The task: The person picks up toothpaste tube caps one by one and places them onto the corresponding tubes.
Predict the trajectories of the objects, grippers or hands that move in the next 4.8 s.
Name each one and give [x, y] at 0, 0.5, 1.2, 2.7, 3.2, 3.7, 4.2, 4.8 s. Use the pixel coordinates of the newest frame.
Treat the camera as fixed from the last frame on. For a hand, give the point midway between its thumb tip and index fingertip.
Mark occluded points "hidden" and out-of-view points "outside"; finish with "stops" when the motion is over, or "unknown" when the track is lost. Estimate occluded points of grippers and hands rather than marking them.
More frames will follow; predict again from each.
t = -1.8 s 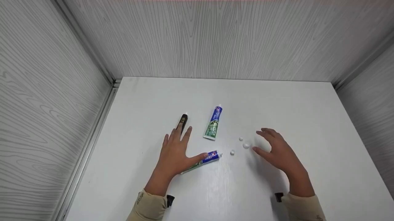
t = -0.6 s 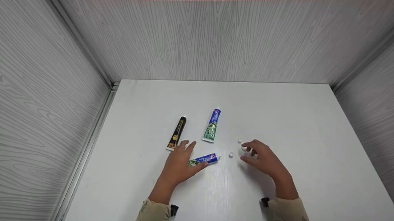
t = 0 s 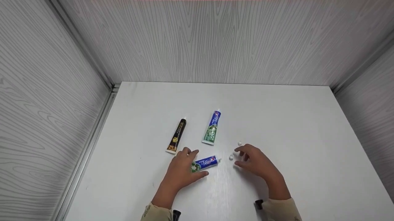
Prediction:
blue and green toothpaste tube: [200, 165] [200, 165] [202, 164] [206, 147] [209, 144] stops
small white toothpaste cap: [231, 157] [231, 157] [232, 156] [232, 144] [234, 144] [236, 144] [234, 145] [232, 145]
left hand: [201, 159] [200, 164] [200, 162] [206, 146] [209, 143] stops
right hand: [232, 155] [228, 155] [228, 156] [227, 142] [230, 142] [232, 142] [230, 144] [228, 143]

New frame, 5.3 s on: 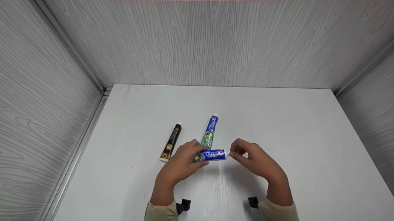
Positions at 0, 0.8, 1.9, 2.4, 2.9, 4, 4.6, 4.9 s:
right hand: [227, 151] [226, 151] [230, 143] [230, 149] [229, 151] [226, 150] stops

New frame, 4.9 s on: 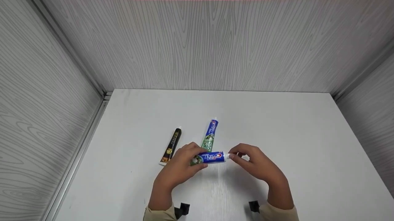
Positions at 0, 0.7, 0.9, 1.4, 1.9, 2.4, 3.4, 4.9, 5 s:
blue and green toothpaste tube: [205, 158] [208, 156] [208, 156] [208, 157] [208, 157] [208, 156] [207, 157] [204, 166] [204, 166]
small white toothpaste cap: [229, 156] [234, 154] [233, 153] [233, 154] [233, 155] [233, 154] [231, 153] [226, 168] [226, 169]
left hand: [206, 156] [209, 153] [209, 153] [210, 154] [209, 154] [209, 153] [208, 153] [205, 164] [205, 165]
right hand: [226, 153] [229, 152] [229, 151] [230, 151] [231, 153] [229, 152] [227, 151] [236, 153] [236, 152]

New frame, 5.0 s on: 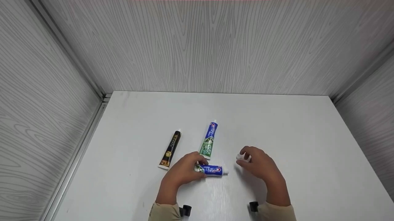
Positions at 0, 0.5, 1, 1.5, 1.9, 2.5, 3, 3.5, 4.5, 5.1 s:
blue and green toothpaste tube: [209, 139] [209, 139] [209, 139] [209, 139] [209, 139] [209, 139] [211, 138] [212, 136] [202, 141] [205, 154]
small white toothpaste cap: [238, 157] [238, 157] [238, 157] [238, 157] [239, 156] [239, 155] [240, 155] [241, 155] [240, 146] [236, 152]
left hand: [204, 168] [203, 168] [207, 163] [200, 147] [200, 143] [206, 132] [210, 132] [208, 132] [203, 136] [206, 149]
right hand: [236, 155] [234, 156] [234, 153] [235, 155] [236, 155] [236, 153] [236, 153] [237, 154] [235, 144] [233, 150]

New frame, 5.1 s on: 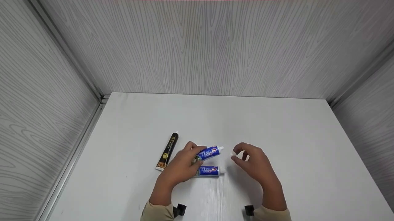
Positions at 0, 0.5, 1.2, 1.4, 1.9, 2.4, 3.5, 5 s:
left hand: [203, 151] [204, 154] [204, 155] [204, 156] stops

